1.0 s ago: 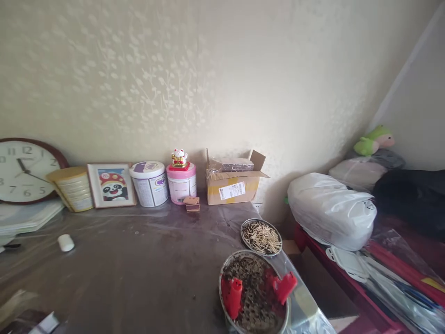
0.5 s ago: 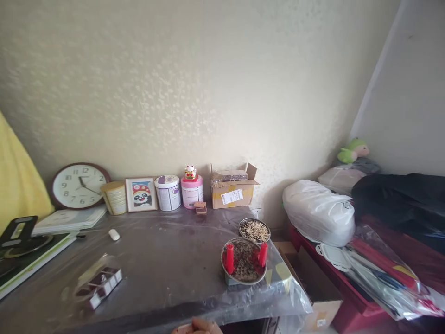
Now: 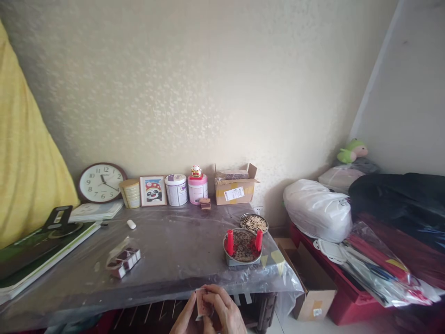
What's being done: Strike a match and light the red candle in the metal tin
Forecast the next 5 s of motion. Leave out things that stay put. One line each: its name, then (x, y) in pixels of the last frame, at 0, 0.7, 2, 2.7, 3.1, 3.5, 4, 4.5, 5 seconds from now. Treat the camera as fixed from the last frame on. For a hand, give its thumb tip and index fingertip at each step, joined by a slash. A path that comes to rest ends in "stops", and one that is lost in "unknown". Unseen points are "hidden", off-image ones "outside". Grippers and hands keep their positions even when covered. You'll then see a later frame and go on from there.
small brown matchbox: (203, 302) (203, 314) (202, 329) stops
left hand: (198, 293)/(201, 290) (200, 298)/(208, 286) (201, 307)/(212, 297) (202, 308)/(213, 304) (203, 307)/(213, 310) (200, 307)/(214, 301) (200, 308)/(213, 304) (199, 309)/(214, 300) (199, 308)/(213, 297)
right hand: (209, 318)/(201, 302) (216, 297)/(210, 302) (217, 308)/(214, 315) (219, 314)/(212, 325) (210, 313)/(210, 319) (214, 297)/(216, 304) (211, 303)/(211, 309) stops

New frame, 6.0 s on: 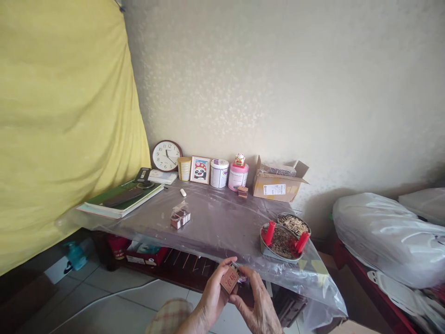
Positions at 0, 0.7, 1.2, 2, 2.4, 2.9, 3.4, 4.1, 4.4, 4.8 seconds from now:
small brown matchbox: (230, 279) (236, 276) (238, 273) (242, 276) (240, 274) (246, 265) (241, 265) (239, 264) (216, 269) (213, 269)
wooden matchstick: hidden hidden (248, 274) (251, 276) (254, 268) (256, 263) (270, 260) (278, 257) (287, 256) (288, 248)
left hand: (228, 265)/(235, 258) (231, 266)/(237, 260) (236, 272)/(239, 265) (239, 274)/(240, 272) (240, 272)/(242, 270) (245, 261)/(246, 260) (239, 263)/(240, 262) (237, 265)/(238, 264) (215, 266)/(217, 266) (207, 266)/(210, 266)
right hand: (232, 294)/(238, 269) (240, 284)/(241, 270) (256, 277)/(253, 268) (254, 279)/(253, 272) (261, 270)/(260, 269) (265, 275)/(259, 268) (276, 268)/(274, 267) (284, 266)/(280, 262) (294, 264)/(289, 263) (295, 255)/(291, 253)

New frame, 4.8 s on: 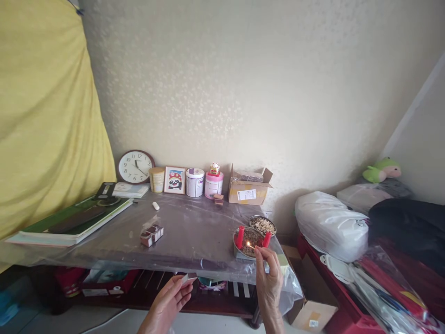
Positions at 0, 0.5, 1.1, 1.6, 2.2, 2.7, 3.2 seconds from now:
wooden matchstick: (252, 247) (251, 239) (247, 231) (245, 227) stops
right hand: (257, 252)/(255, 251) (256, 243)/(254, 243) (252, 234)/(250, 234) (250, 230)/(248, 231) stops

